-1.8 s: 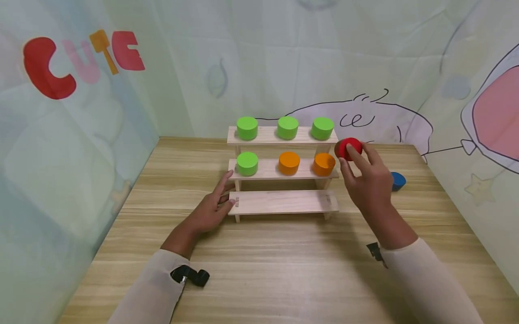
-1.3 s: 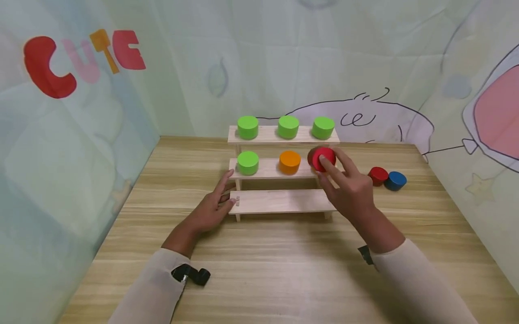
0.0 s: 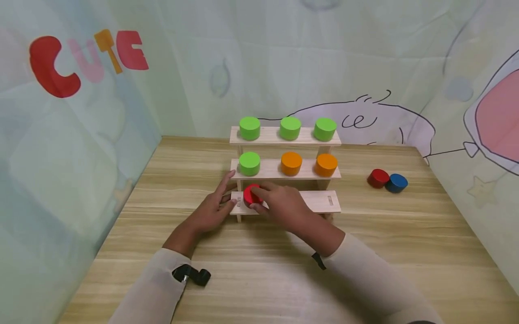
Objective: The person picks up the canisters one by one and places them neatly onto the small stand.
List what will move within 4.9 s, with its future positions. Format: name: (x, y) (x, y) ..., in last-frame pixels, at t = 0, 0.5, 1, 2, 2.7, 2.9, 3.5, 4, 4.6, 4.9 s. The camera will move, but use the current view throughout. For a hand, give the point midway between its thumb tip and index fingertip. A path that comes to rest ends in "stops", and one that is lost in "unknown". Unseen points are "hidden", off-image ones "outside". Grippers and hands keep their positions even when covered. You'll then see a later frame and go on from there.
right hand: (241, 198) (238, 200) (239, 201) (259, 195) (280, 187) (290, 182) (330, 157) (349, 151) (351, 158) (355, 163)

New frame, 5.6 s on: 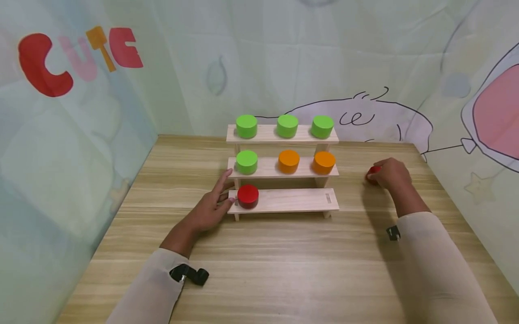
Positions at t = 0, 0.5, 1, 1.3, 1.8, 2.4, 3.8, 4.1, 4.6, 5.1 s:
red round canister: (373, 174) (373, 174) (373, 169) (370, 161) (369, 148) (358, 144) (292, 188) (291, 192) stops
right hand: (361, 171) (361, 172) (360, 165) (356, 157) (359, 142) (347, 139) (280, 187) (277, 191) (275, 195) (275, 197)

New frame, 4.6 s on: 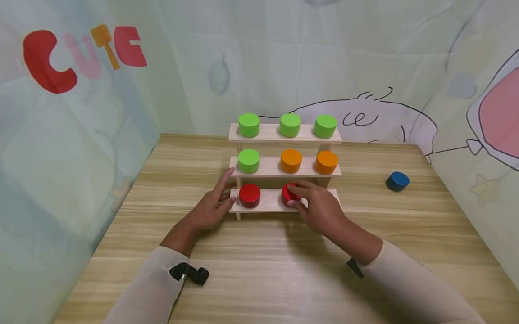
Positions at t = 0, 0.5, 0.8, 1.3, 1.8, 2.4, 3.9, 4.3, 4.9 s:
right hand: (277, 195) (277, 196) (277, 197) (284, 195) (308, 189) (354, 172) (391, 171) (388, 173) (386, 176)

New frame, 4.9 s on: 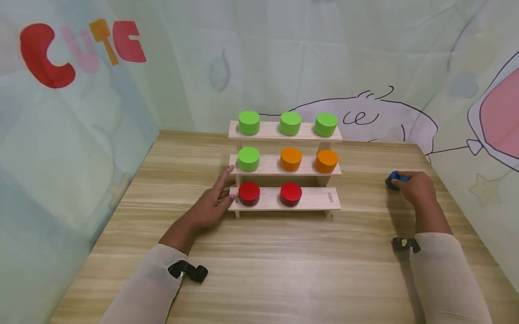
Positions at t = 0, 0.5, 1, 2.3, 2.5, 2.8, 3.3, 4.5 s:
blue round canister: (396, 180) (396, 179) (394, 174) (365, 165) (353, 171) (344, 178) (334, 186) (328, 194)
right hand: (385, 175) (385, 176) (383, 170) (352, 165) (343, 171) (333, 178) (322, 185) (315, 192)

